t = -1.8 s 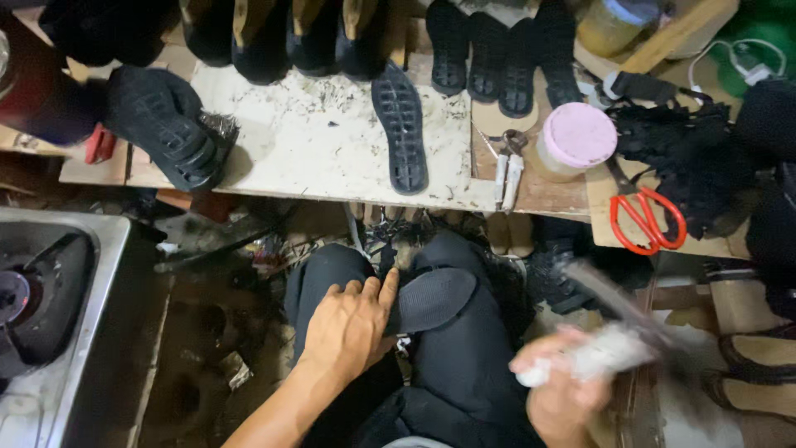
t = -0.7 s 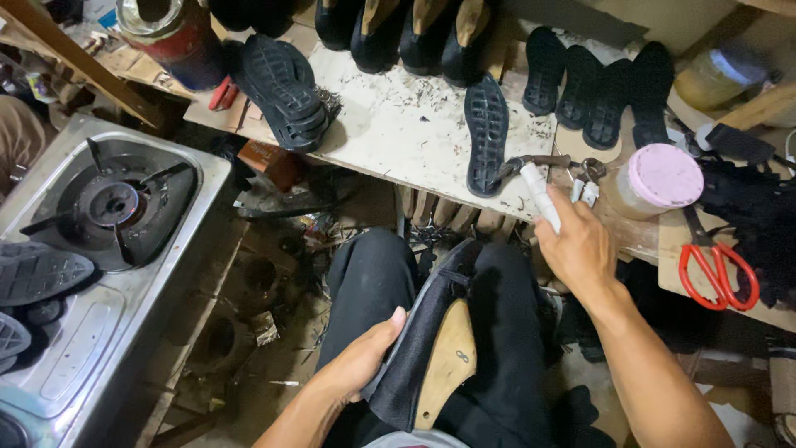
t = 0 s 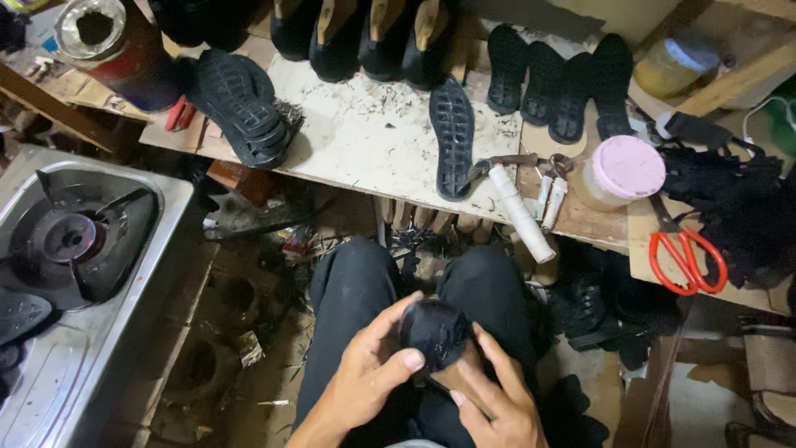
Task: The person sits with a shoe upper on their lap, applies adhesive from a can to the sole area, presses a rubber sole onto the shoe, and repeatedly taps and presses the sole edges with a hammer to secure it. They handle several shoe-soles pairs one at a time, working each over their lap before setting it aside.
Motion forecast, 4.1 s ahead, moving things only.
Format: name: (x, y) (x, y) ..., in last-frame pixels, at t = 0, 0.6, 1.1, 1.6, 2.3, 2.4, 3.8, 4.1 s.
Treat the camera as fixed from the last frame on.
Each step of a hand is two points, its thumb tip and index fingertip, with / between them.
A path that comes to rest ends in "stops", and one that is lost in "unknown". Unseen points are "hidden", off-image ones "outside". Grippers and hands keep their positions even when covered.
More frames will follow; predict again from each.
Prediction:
hammer with white wrapped handle: (514, 203) (514, 203) (508, 195) (523, 348) (518, 339) (517, 332) (553, 219) (553, 219)
black shoe on wooden last: (438, 342) (419, 369) (401, 386) (408, 384) (418, 371) (414, 371) (395, 358) (394, 317)
left hand: (417, 355)/(420, 306) (366, 344)/(378, 309) (412, 296)/(433, 304) (431, 297)/(450, 313) (440, 298)/(448, 319) (435, 296)/(450, 312) (345, 239)/(385, 245) (346, 232)/(376, 232)
right hand: (465, 395)/(469, 362) (445, 424)/(440, 372) (496, 232)/(510, 202) (523, 316)/(518, 279) (477, 315)/(465, 311) (482, 303)/(470, 292) (454, 414)/(447, 368) (431, 383)/(411, 356)

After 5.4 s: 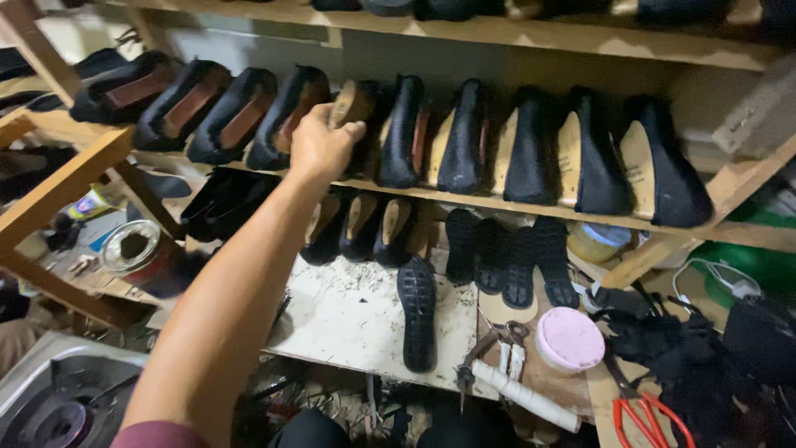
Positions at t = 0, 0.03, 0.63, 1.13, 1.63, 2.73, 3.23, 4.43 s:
black shoe upper on last with reddish shank: (402, 132) (402, 132) (401, 120) (390, 194) (409, 365) outside outside outside
black rubber sole: (418, 314) (418, 314) (418, 314) (418, 314) (418, 314) (416, 311) outside outside
left hand: (363, 120)/(340, 101) (363, 118)/(340, 101) (410, 169)/(402, 114) (314, 220)/(350, 213) outside/(359, 415) outside outside outside

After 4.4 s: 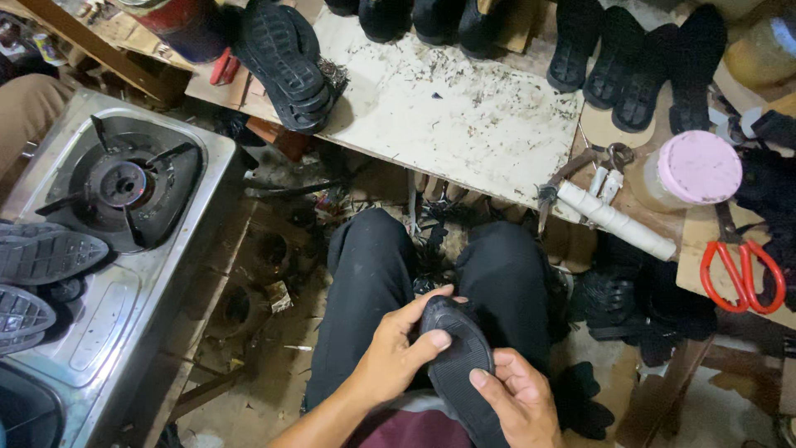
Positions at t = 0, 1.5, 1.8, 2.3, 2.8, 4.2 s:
black shoe upper on last with reddish shank: (455, 361) (410, 373) (412, 375) (447, 326) (452, 322) (455, 325)
black rubber sole: (463, 368) (399, 387) (405, 391) (457, 345) (458, 317) (460, 263)
left hand: (444, 332)/(451, 291) (383, 381)/(382, 359) (376, 370)/(370, 354) (405, 385)/(400, 352) (435, 331)/(427, 305) (459, 292)/(462, 251)
right hand: (479, 375)/(472, 362) (410, 402)/(426, 400) (449, 415)/(449, 396) (503, 336)/(503, 301) (474, 311)/(477, 285) (472, 310)/(481, 297)

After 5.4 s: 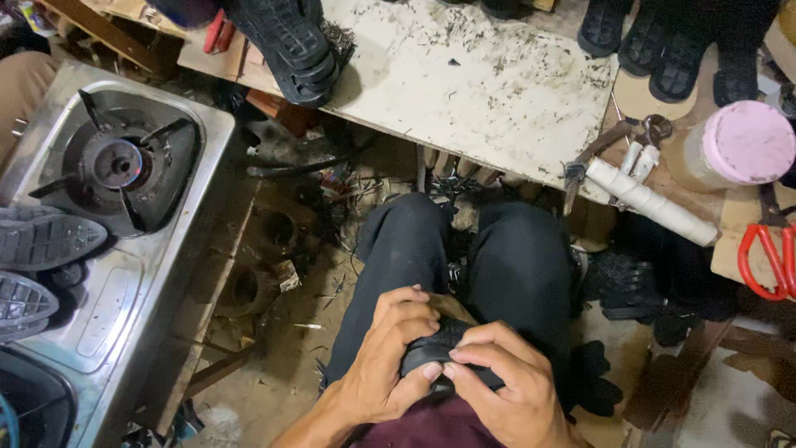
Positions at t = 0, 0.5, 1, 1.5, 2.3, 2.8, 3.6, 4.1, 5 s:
black shoe upper on last with reddish shank: (444, 339) (426, 372) (426, 379) (472, 388) (476, 411) (474, 428) (453, 353) (471, 357) (440, 372)
black rubber sole: (435, 363) (418, 401) (421, 408) (473, 404) (471, 428) outside (453, 353) (449, 364) (440, 381)
left hand: (438, 366)/(433, 327) (405, 415)/(402, 375) (414, 420)/(406, 386) (479, 413)/(477, 353) (456, 443)/(474, 382) outside/(474, 397) (437, 352)/(444, 289) (411, 294)/(432, 253) (428, 381)/(423, 340)
right hand: (448, 365)/(456, 351) (452, 396)/(456, 383) (444, 401)/(450, 392) (491, 415)/(502, 368) (489, 429)/(511, 405) outside/(506, 416) (521, 391)/(495, 323) (515, 396)/(486, 328) (434, 388)/(454, 364)

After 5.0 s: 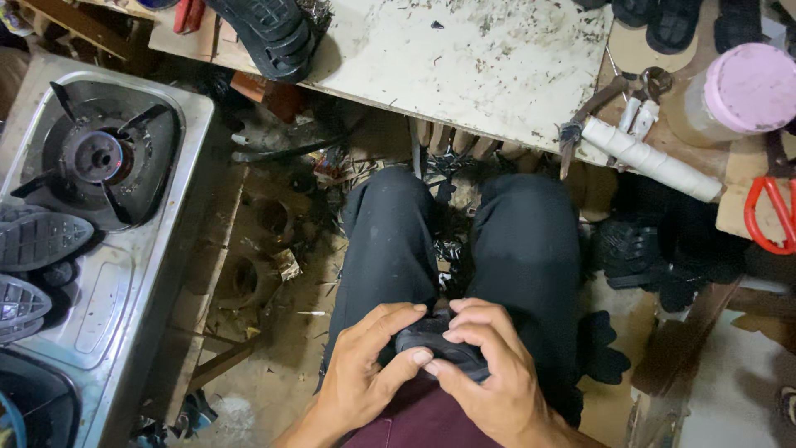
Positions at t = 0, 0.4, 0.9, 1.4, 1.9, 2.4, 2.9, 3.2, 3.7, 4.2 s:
hammer with white wrapped handle: (634, 153) (634, 153) (634, 153) (634, 153) (634, 153) (634, 153) (634, 153) (634, 153) (634, 153) (576, 279)
black shoe upper on last with reddish shank: (438, 345) (446, 361) (415, 358) (420, 356) (426, 356) (434, 365) (426, 376) (429, 371) (426, 355) (459, 342)
black rubber sole: (438, 355) (438, 378) (407, 383) (417, 377) (416, 382) (431, 390) (419, 411) (425, 400) (437, 354) (486, 346)
left hand: (426, 355)/(419, 314) (439, 395)/(440, 353) (364, 389)/(373, 352) (405, 393)/(403, 355) (402, 387)/(400, 365) (400, 399)/(397, 374) (399, 426)/(395, 405) (383, 412)/(378, 383) (386, 274)/(401, 249) (468, 253)/(469, 235)
right hand: (433, 362)/(452, 336) (450, 386)/(473, 360) (447, 387)/(449, 349) (427, 386)/(443, 370) (426, 382)/(442, 342) (459, 396)/(461, 344) (446, 405)/(450, 350) (468, 416)/(466, 350) (533, 269)/(544, 237) (557, 262)/(588, 196)

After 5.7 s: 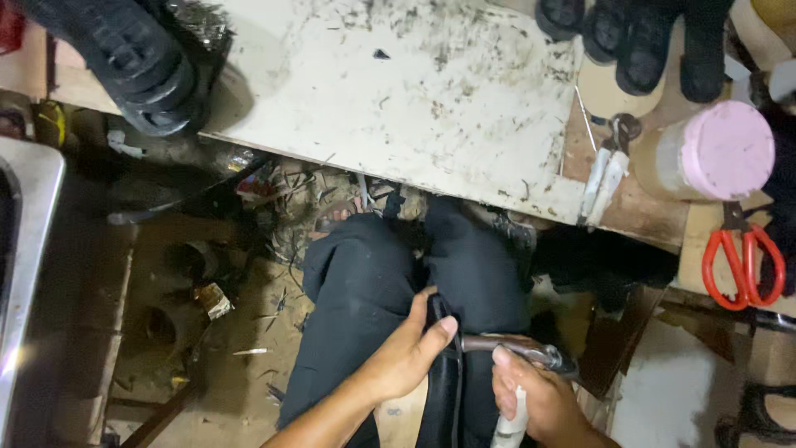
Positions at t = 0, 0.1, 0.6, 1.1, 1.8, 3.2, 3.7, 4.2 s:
hammer with white wrapped handle: (516, 380) (511, 388) (518, 359) (536, 418) (570, 446) (496, 444) (497, 382) (513, 374)
black shoe upper on last with reddish shank: (425, 380) (422, 386) (424, 383) (459, 423) outside (416, 352) (418, 353) (428, 361)
black rubber sole: (458, 380) (456, 385) (454, 383) (477, 424) outside (447, 354) (448, 356) (465, 362)
left hand: (447, 320)/(436, 289) (455, 331)/(433, 289) (466, 373)/(435, 289) outside/(484, 375) outside/(530, 442) (407, 365)/(432, 346) (412, 375)/(433, 348) (424, 400)/(424, 342)
right hand: (499, 349)/(481, 353) (494, 357)/(478, 352) (487, 329)/(501, 366) (515, 434)/(507, 396) outside/(542, 421) outside/(467, 418) (470, 366)/(466, 353) (506, 344)/(496, 359)

